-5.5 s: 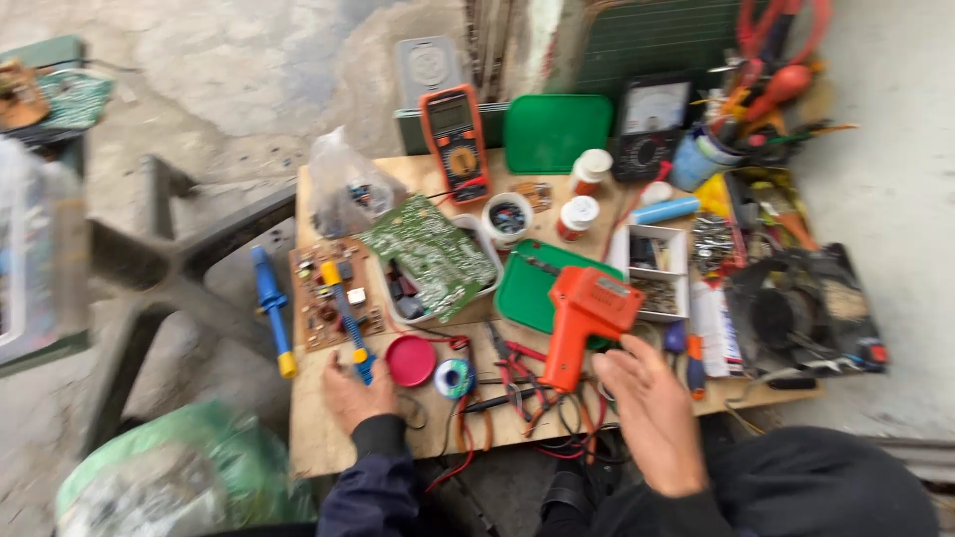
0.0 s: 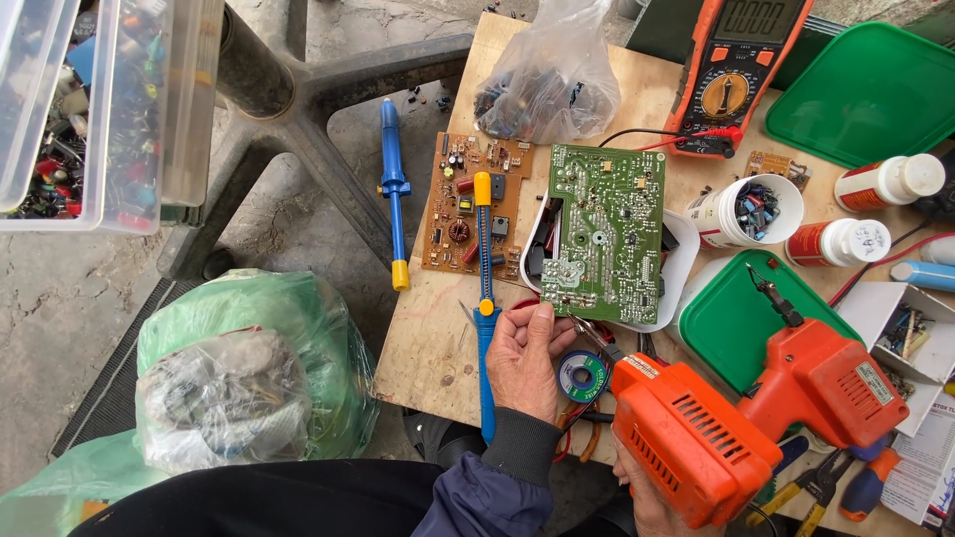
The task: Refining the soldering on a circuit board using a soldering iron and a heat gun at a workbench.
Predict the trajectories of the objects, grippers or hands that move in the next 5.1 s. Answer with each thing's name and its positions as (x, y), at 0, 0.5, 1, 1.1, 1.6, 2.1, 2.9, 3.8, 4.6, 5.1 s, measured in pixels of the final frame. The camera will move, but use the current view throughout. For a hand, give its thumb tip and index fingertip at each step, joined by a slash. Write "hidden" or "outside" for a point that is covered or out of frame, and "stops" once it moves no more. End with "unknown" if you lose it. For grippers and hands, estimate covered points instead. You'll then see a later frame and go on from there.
orange soldering gun: hidden hidden hidden (691, 426) (673, 430) (671, 428) (679, 421) (698, 419) (693, 438) (692, 434)
left hand: (547, 306)/(548, 310) (541, 307)/(545, 309) (540, 307)/(545, 310) (539, 310)/(543, 317) (540, 306)/(544, 317) (540, 296)/(540, 317) (538, 290)/(535, 313) (551, 309)/(542, 333) stops

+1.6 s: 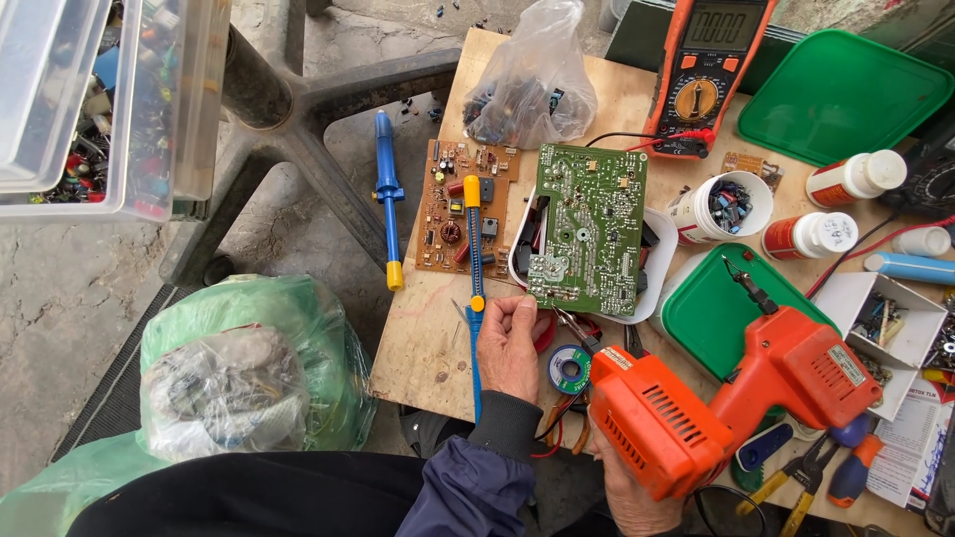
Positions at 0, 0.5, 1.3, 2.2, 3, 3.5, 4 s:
orange soldering gun: (658, 421) (656, 417) (661, 409) (679, 405) (676, 426) (674, 422) (696, 424)
right hand: (616, 433)/(599, 412) (607, 427)/(584, 403) (594, 421)/(579, 396) (602, 408)/(594, 388) (619, 439)/(600, 412) (602, 434)/(593, 423) (613, 429)/(609, 431)

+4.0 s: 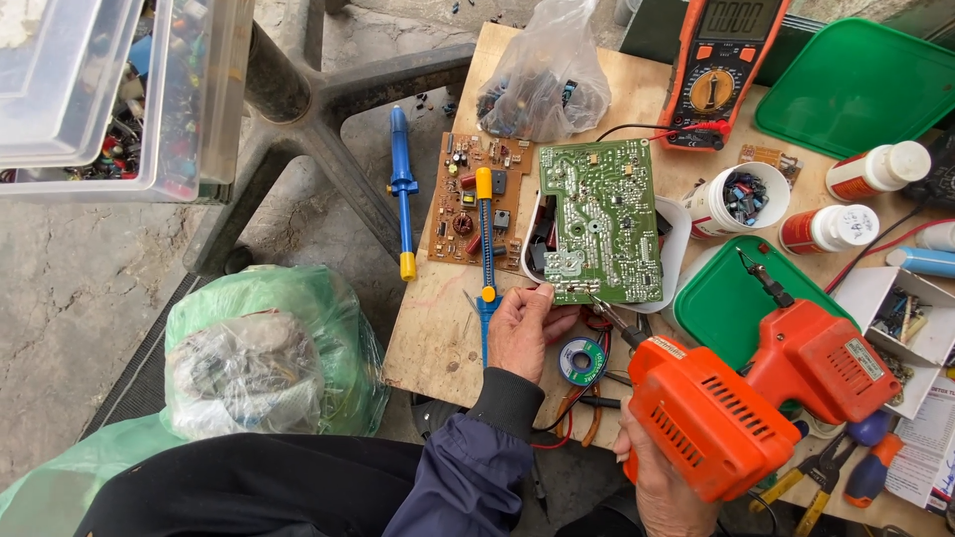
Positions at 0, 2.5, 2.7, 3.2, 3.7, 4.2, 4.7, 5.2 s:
orange soldering gun: (709, 418) hidden (693, 391) (715, 400) (720, 403) (722, 412) (717, 407) (717, 404)
left hand: (547, 292)/(539, 316) (544, 286)/(541, 302) (545, 289)/(541, 307) (546, 292)/(543, 313) (566, 312)/(582, 313) (578, 318)/(585, 316) stops

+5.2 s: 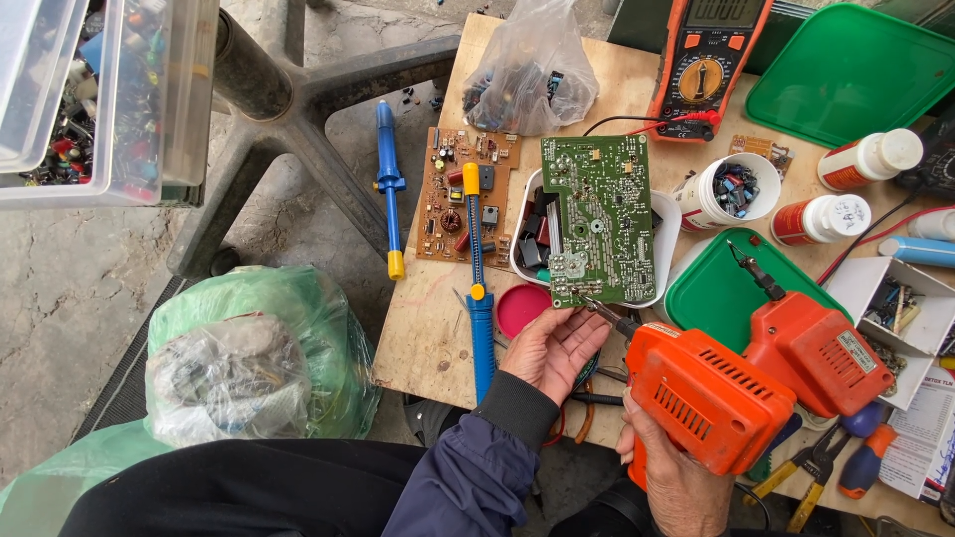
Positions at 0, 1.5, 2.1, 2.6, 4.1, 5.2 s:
orange soldering gun: (707, 397) (728, 410) (695, 393) (694, 390) (696, 398) (697, 398)
right hand: (631, 400)/(627, 435) (661, 422)/(644, 400) (649, 411)/(620, 388) (644, 413)/(613, 388) (631, 426)/(616, 400) (628, 425)/(614, 403)

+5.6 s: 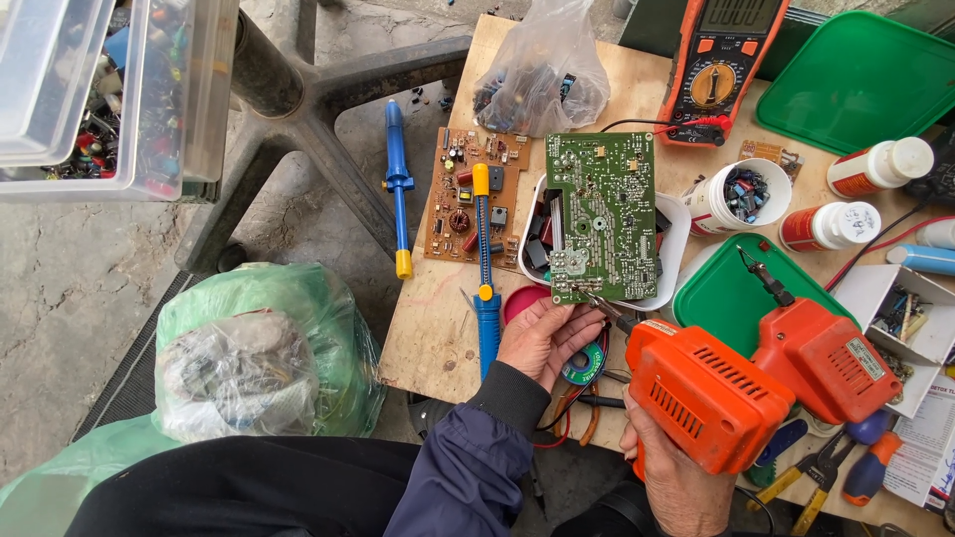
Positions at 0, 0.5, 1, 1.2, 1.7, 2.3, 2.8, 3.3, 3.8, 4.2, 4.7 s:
orange soldering gun: (707, 394) (700, 391) (694, 396) (715, 407) (700, 402) (700, 400) (708, 391) (707, 396) (700, 393) (695, 397) (782, 427)
left hand: (569, 306)/(580, 303) (570, 306)/(578, 304) (569, 305)/(572, 307) (569, 305)/(578, 304) (567, 306)/(574, 306) (568, 306)/(574, 309) (568, 305)/(573, 300) (567, 305)/(568, 300) (568, 305)/(571, 300) (561, 301)/(560, 300) (547, 315)/(547, 316)
right hand: (631, 413)/(622, 422) (638, 422)/(617, 394) (651, 428)/(621, 393) (638, 423)/(629, 402) (635, 431)/(615, 401) (625, 411)/(623, 429) (639, 415)/(622, 392) (648, 420)/(623, 392) (626, 420)/(614, 405) (658, 424)/(626, 386) (685, 421)/(677, 407)

